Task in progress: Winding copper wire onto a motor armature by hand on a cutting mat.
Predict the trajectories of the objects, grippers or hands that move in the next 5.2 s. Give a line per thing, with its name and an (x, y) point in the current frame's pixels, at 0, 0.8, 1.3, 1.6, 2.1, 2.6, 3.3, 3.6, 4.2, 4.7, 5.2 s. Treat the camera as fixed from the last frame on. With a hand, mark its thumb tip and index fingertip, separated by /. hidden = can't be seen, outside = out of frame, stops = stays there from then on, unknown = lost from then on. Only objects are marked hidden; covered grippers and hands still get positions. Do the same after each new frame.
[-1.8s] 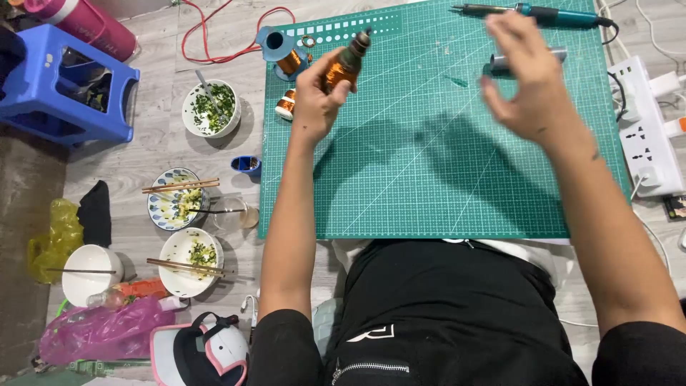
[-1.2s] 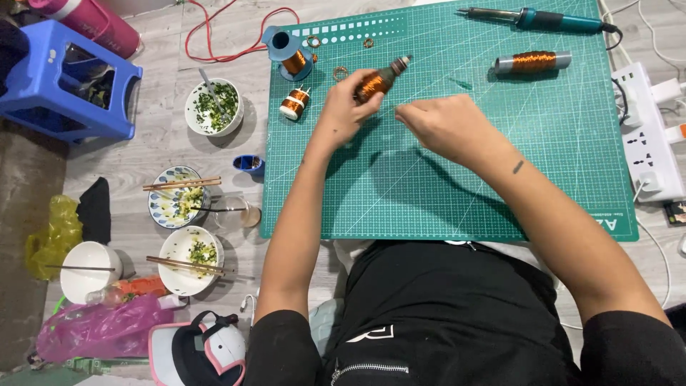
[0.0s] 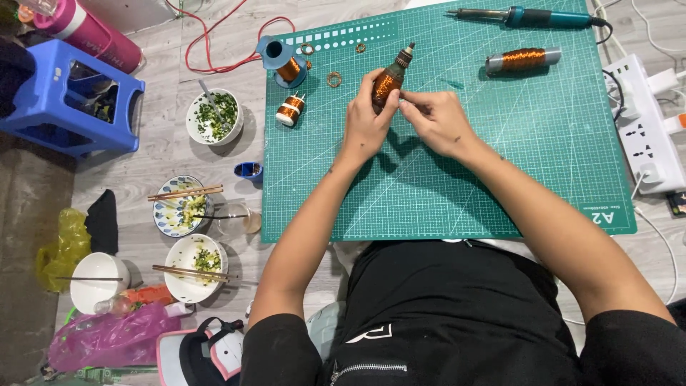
copper-wound motor armature: (388, 86) (369, 75) (378, 86) (382, 93) (402, 117) (405, 121) (412, 129) (393, 100) (415, 131) (384, 97) (402, 122)
gray tube spool of copper wire: (523, 60) (523, 60) (524, 66) (534, 85) (548, 114) (559, 137) (554, 137) (554, 137) (543, 112) stops
left hand: (395, 92)/(385, 70) (369, 76)/(379, 69) (385, 92)/(381, 79) (394, 93)/(390, 82) (411, 126)/(412, 114) (409, 135)/(418, 120) (420, 143)/(417, 105) (407, 107)/(403, 85) (413, 152)/(407, 106) (394, 106)/(391, 77) (406, 140)/(402, 108)
right hand: (404, 105)/(397, 94) (410, 107)/(401, 106) (416, 114)/(411, 111) (419, 117)/(411, 115) (435, 106)/(419, 100) (435, 106)/(420, 100) (425, 103)/(422, 99) (424, 123)/(414, 126) (426, 105)/(416, 103) (417, 131)/(407, 130) (430, 102)/(420, 100)

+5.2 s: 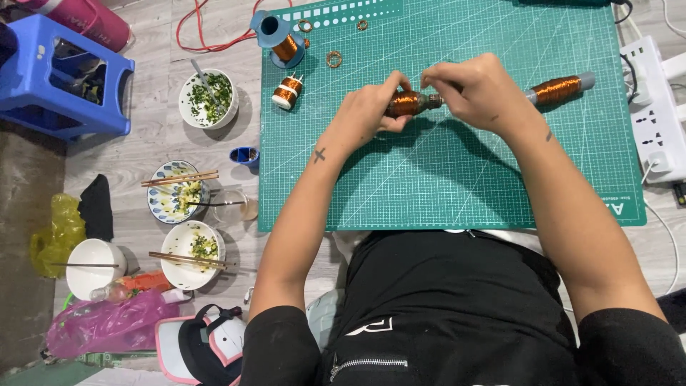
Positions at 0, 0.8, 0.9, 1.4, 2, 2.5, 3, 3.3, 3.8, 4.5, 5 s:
copper-wound motor armature: (405, 104) (427, 119) (422, 111) (409, 108) (397, 87) (404, 88) (413, 123) (384, 82) (418, 118) (399, 88) (420, 109)
gray tube spool of copper wire: (556, 90) (555, 90) (555, 90) (559, 90) (556, 91) (556, 91) (556, 91) (554, 94) (553, 98) (552, 99) (551, 108)
left hand: (409, 124)/(405, 89) (428, 140)/(423, 98) (428, 127)/(420, 94) (405, 124)/(405, 92) (391, 103)/(385, 72) (397, 101)/(387, 71) (403, 138)/(404, 101) (379, 95)/(366, 68) (407, 132)/(408, 95) (397, 107)/(394, 76) (414, 127)/(422, 93)
right hand: (436, 82)/(425, 81) (441, 69)/(431, 68) (433, 82)/(427, 82) (430, 98)/(422, 96) (424, 123)/(415, 126) (431, 112)/(417, 112) (434, 88)/(425, 91) (414, 122)/(403, 119) (428, 91)/(408, 69) (423, 98)/(414, 88) (440, 80)/(423, 73)

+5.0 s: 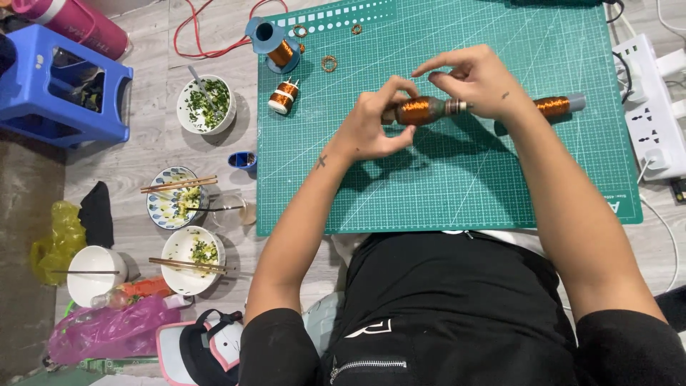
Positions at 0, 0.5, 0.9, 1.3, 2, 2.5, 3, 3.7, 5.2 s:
copper-wound motor armature: (416, 110) (403, 75) (396, 68) (414, 61) (409, 88) (403, 73) (391, 75) (410, 123) (396, 91)
gray tube spool of copper wire: (548, 107) (547, 108) (547, 108) (547, 108) (547, 108) (547, 108) (547, 108) (547, 108) (528, 119)
left hand: (411, 129)/(417, 95) (401, 96)/(397, 62) (406, 86)/(386, 55) (417, 98)/(399, 52) (402, 109)/(401, 114) (413, 101)/(411, 76) (414, 80)/(407, 77) (406, 142)/(406, 134) (410, 117)/(395, 112)
right hand: (436, 82)/(419, 75) (432, 87)/(425, 84) (411, 81)/(404, 75) (407, 76)/(410, 67) (412, 93)/(406, 68) (420, 79)/(425, 72) (416, 86)/(419, 77) (427, 91)/(430, 86) (416, 110)/(413, 102)

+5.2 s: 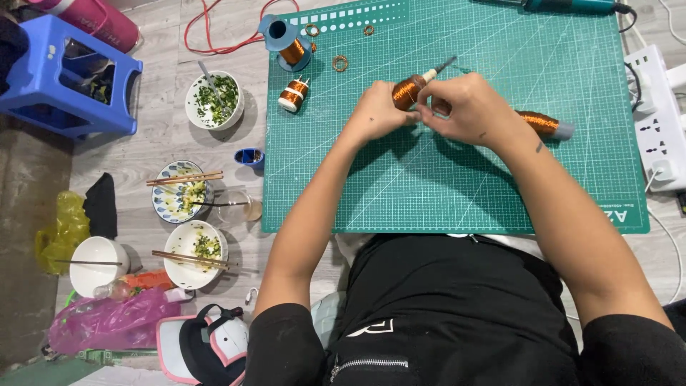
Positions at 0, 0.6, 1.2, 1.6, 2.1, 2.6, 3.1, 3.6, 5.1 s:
copper-wound motor armature: (405, 93) (417, 136) (404, 89) (403, 85) (402, 81) (389, 74) (289, 42) (283, 69) (410, 98)
gray tube spool of copper wire: (537, 124) hidden hidden (538, 142) (528, 139) (520, 136) (549, 75) (546, 55) (552, 57)
left hand: (418, 120)/(403, 114) (417, 162)/(404, 151) (426, 111)/(402, 112) (426, 96)/(409, 104) (427, 89)/(413, 96) (413, 79)/(399, 88) (318, 34)/(310, 36) (320, 75)/(308, 69) (413, 120)/(403, 115)
right hand: (425, 112)/(422, 104) (430, 97)/(431, 90) (431, 105)/(428, 102) (433, 99)/(433, 92) (435, 95)/(433, 86) (508, 166)/(522, 107) (554, 89)/(543, 63) (558, 75)/(550, 29) (425, 112)/(428, 113)

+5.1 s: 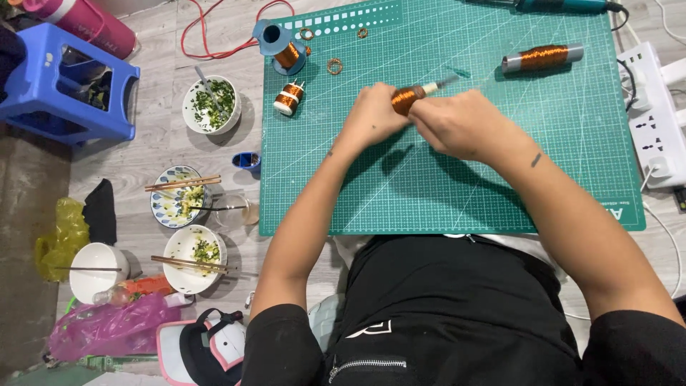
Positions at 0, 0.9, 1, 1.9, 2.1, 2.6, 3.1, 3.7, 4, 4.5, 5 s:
copper-wound motor armature: (405, 100) (417, 121) (409, 102) (409, 110) (402, 91) (418, 141) (406, 91) (420, 133) (407, 94) (420, 147) (402, 90)
gray tube spool of copper wire: (542, 58) (542, 62) (544, 63) (543, 62) (545, 63) (545, 63) (533, 88) (534, 121) (525, 132) (512, 148) (500, 162)
left hand: (409, 121)/(398, 116) (412, 139)/(410, 130) (409, 127)/(405, 116) (406, 131)/(402, 123) (404, 114)/(397, 105) (409, 156)/(410, 147) (414, 114)/(404, 106) (414, 156)/(406, 151) (411, 122)/(401, 112) (413, 175)/(400, 159) (410, 121)/(396, 112)
right hand: (419, 113)/(422, 114) (428, 100)/(435, 119) (425, 107)/(436, 122) (427, 103)/(435, 116) (425, 118)/(426, 126) (434, 95)/(451, 104) (433, 118)/(425, 125) (430, 107)/(428, 108) (428, 124)/(430, 127) (429, 97)/(429, 102) (428, 120)/(425, 121)

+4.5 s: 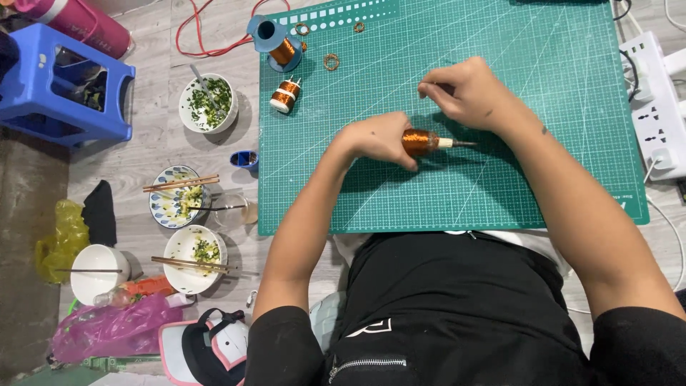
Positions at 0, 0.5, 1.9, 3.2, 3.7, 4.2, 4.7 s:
copper-wound motor armature: (416, 142) (396, 84) (402, 74) (404, 73) (419, 86) (412, 64) (425, 57)
gray tube spool of copper wire: (510, 140) (497, 155) (461, 146) (444, 143) (451, 134) (451, 134) (430, 139)
left hand: (409, 170)/(396, 154) (405, 115)/(391, 106) (418, 101)/(407, 91) (417, 76)/(416, 55) (420, 107)/(427, 68) (413, 82)/(410, 41) (436, 80)/(420, 38)
right hand: (424, 90)/(424, 95) (423, 113)/(420, 115) (422, 94)/(420, 88) (437, 64)/(442, 65) (441, 65)/(442, 66) (435, 77)/(419, 81) (442, 60)/(444, 83)

